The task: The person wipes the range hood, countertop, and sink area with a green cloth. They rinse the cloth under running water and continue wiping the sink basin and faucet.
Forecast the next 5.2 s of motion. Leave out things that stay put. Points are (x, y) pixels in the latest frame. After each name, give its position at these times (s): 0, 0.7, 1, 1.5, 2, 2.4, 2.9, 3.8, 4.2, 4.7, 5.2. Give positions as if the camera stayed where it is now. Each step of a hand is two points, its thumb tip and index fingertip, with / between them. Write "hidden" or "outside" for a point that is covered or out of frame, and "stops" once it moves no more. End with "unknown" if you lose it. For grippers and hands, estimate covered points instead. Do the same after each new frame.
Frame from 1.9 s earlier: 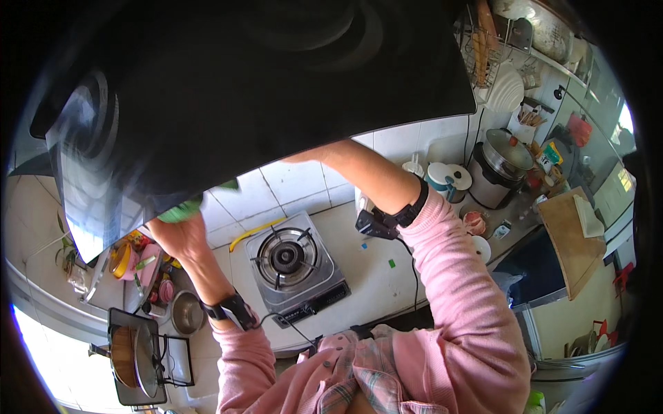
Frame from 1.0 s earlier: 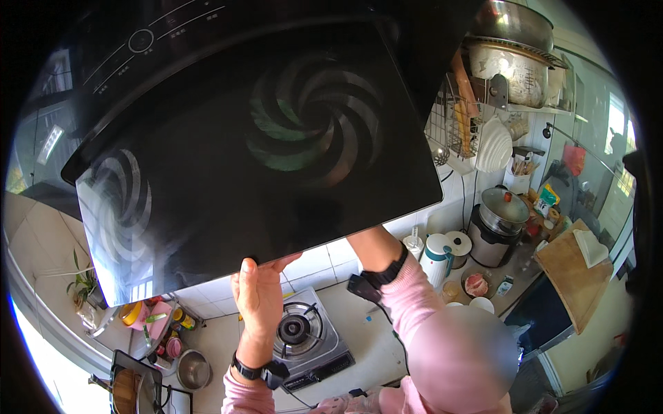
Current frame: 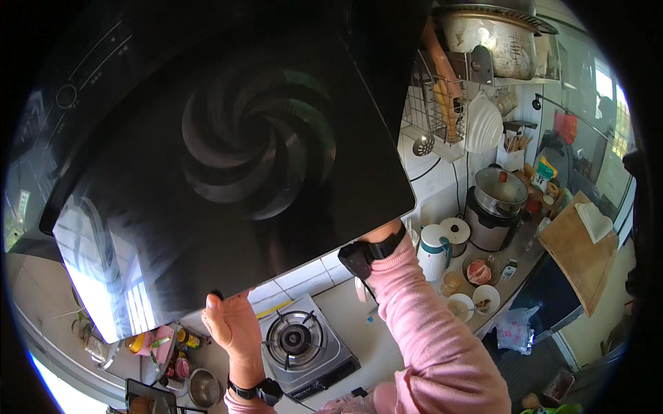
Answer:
green cloth: hidden hidden hidden (388, 127) (292, 42) (254, 62) (288, 40) (65, 223) (157, 114) (267, 44) (94, 159)
left hand: (204, 308)/(212, 279) (204, 309)/(212, 284) (203, 303)/(207, 277) (208, 300)/(215, 285) (220, 293)/(231, 299) (228, 289)/(244, 299) (228, 323)/(247, 292) (87, 313)/(85, 297) (89, 304)/(87, 287) (101, 315)/(90, 305) (83, 311)/(90, 290)
right hand: (320, 177)/(322, 162) (298, 140)/(301, 124) (320, 119)/(319, 102) (387, 147)/(366, 124) (292, 57)/(292, 32) (285, 80)/(252, 62) outside (53, 188)/(52, 191) (151, 61)/(144, 70) (253, 54)/(284, 16) (89, 177)/(94, 136)

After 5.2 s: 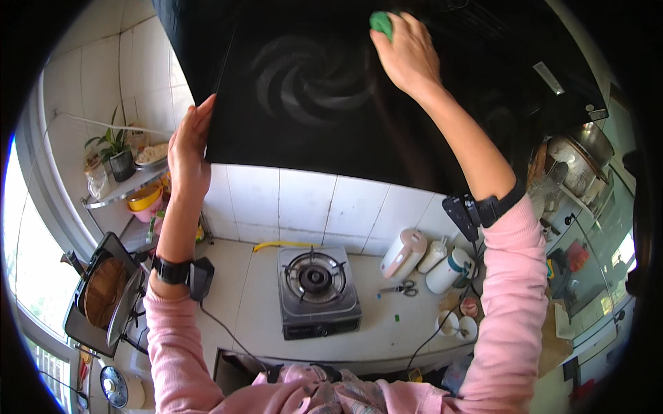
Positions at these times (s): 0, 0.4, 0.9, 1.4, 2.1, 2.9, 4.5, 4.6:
green cloth: (381, 24) (232, 107) (263, 187) (198, 78) hidden hidden (399, 277) (398, 283)
left hand: (189, 108)/(211, 98) (191, 107)/(222, 94) (201, 118)/(233, 104) (195, 111)/(193, 94) (236, 125)/(225, 110) (301, 153)/(290, 130) (299, 278)/(295, 268) (300, 287)/(297, 280)
right hand: (371, 28)/(390, 12) (240, 137)/(236, 107) (269, 212)/(256, 203) (215, 87)/(199, 75) (369, 145)/(369, 132) (455, 149)/(456, 143) (406, 258)/(403, 257) (404, 270)/(400, 269)

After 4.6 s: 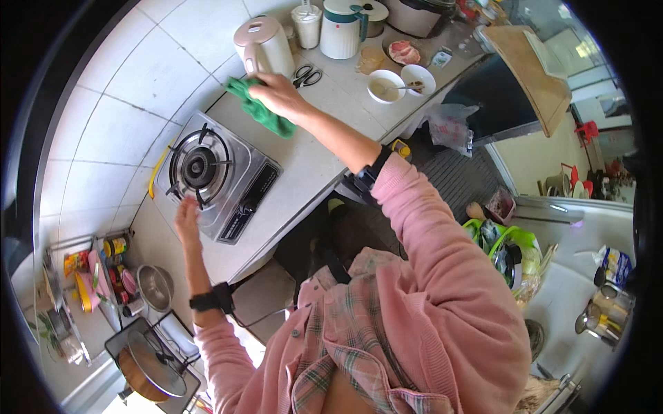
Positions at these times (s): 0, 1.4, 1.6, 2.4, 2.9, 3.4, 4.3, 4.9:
green cloth: (257, 105) (318, 116) (332, 102) (263, 122) (240, 119) (281, 100) (284, 157) (273, 153)
left hand: (189, 200)/(185, 193) (255, 219)/(256, 214) (249, 226)/(248, 222) (239, 243)/(237, 234) (238, 247)/(235, 236) (237, 242)/(235, 230) (234, 234)/(234, 221) (231, 234)/(232, 221)
right hand: (247, 85)/(245, 86) (325, 128)/(318, 119) (338, 115)/(334, 104) (271, 131)/(260, 127) (251, 132)/(239, 128) (291, 109)/(280, 105) (291, 172)/(283, 161) (283, 168)/(274, 161)

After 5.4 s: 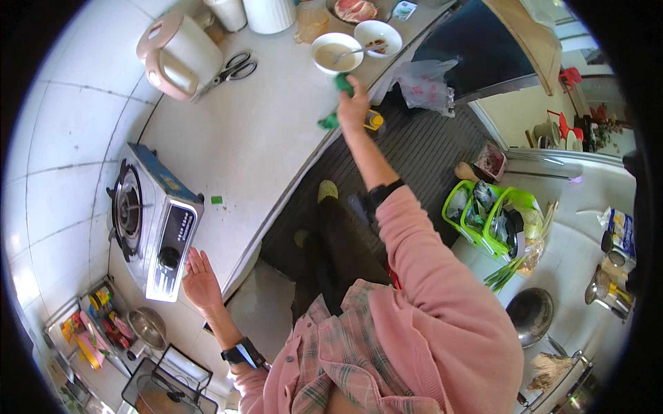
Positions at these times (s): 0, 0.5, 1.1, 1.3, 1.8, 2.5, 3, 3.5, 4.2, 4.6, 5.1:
green cloth: (340, 91) (281, 108) (234, 145) (203, 202) hidden hidden (203, 218) (169, 263) (174, 285) (186, 264) (211, 230)
single-burner gas stove: (153, 220) (152, 222) (146, 241) (145, 244) (141, 237) (138, 239) (141, 239) (147, 238) (158, 243) (147, 244) (152, 237)
left hand: (188, 273)/(188, 261) (181, 278)/(178, 260) (173, 281)/(169, 263) (171, 280)/(167, 261) (181, 268)/(174, 247) (180, 273)/(171, 243) (178, 270)/(174, 242) (180, 269)/(177, 243) (181, 268)/(179, 250) (174, 276)/(172, 255) (177, 276)/(177, 248)
right hand: (340, 93)/(346, 79) (283, 129)/(277, 113) (235, 163)/(224, 150) (204, 218)/(196, 206) (192, 173)/(181, 165) (187, 203)/(169, 201) (193, 212)/(174, 211) (178, 258)/(166, 260) (191, 286)/(177, 287) (200, 250)/(189, 242) (205, 225)/(200, 221)

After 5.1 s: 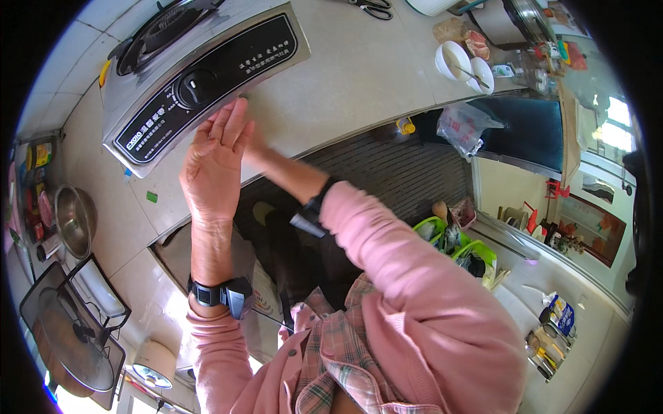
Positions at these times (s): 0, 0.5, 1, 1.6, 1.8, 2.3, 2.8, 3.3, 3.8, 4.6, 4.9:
green cloth: (244, 122) (315, 104) (162, 172) (150, 138) (134, 145) (106, 141) (75, 142) (84, 122) (106, 208) (103, 102) (122, 138)
single-burner gas stove: (195, 70) (203, 78) (207, 66) (198, 61) (176, 73) stops
stainless steel bowl: (74, 220) (74, 220) (74, 220) (74, 220) (74, 220) (74, 220) (87, 235) (114, 273) (112, 273) (65, 208) (69, 181)
left hand: (207, 137)/(224, 103) (245, 131)/(251, 113) (276, 122)/(266, 110) (251, 117)/(261, 112) (195, 127)/(219, 119) (91, 233)/(107, 222) (111, 250)/(116, 238) (146, 293)/(151, 281) (145, 297)/(148, 286) (90, 223)/(96, 211) (82, 187)/(89, 178)
right hand: (228, 116)/(222, 109) (308, 133)/(302, 114) (178, 192)/(160, 176) (155, 157)/(145, 137) (148, 166)/(132, 153) (121, 151)/(107, 145) (89, 145)/(76, 148) (90, 123)/(79, 122) (111, 189)/(102, 202) (110, 108)/(96, 109) (135, 141)/(119, 141)

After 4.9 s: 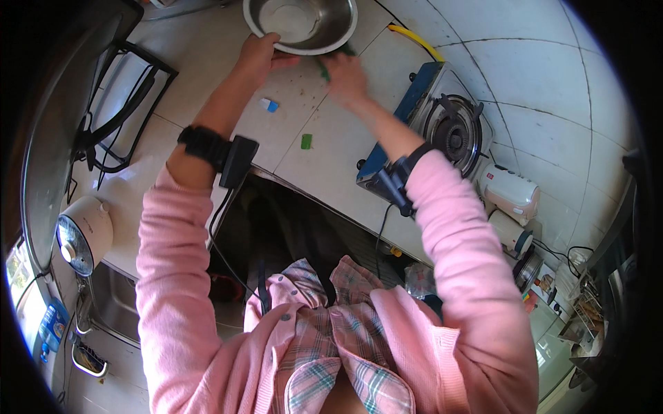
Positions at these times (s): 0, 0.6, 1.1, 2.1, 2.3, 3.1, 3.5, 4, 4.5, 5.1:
green cloth: (331, 62) (311, 108) (275, 79) (276, 101) (216, 132) (152, 205) (145, 237) (146, 241) (154, 244) (118, 313)
small green scrap: (307, 141) (272, 107) (208, 138) (208, 138) (208, 138) (208, 138) (208, 138) (182, 189) hidden hidden
small blue scrap: (271, 106) (271, 106) (266, 100) (232, 148) (232, 148) (232, 148) (232, 148) (232, 148) hidden hidden
left hand: (280, 32)/(286, 36) (239, 101)/(239, 90) (206, 131)/(205, 115) (161, 242)/(160, 228) (162, 247)/(161, 234) (202, 254)/(194, 248) (155, 260)/(153, 257) (151, 257)/(144, 247) (157, 254)/(150, 242) (123, 309)/(119, 301)
right hand: (333, 82)/(326, 58) (293, 138)/(307, 111) (271, 108)/(265, 86) (268, 118)/(265, 92) (222, 165)/(210, 145) (168, 204)/(148, 198) (162, 240)/(142, 236) (160, 235)/(143, 239) (168, 253)/(150, 247) (129, 316)/(115, 313)

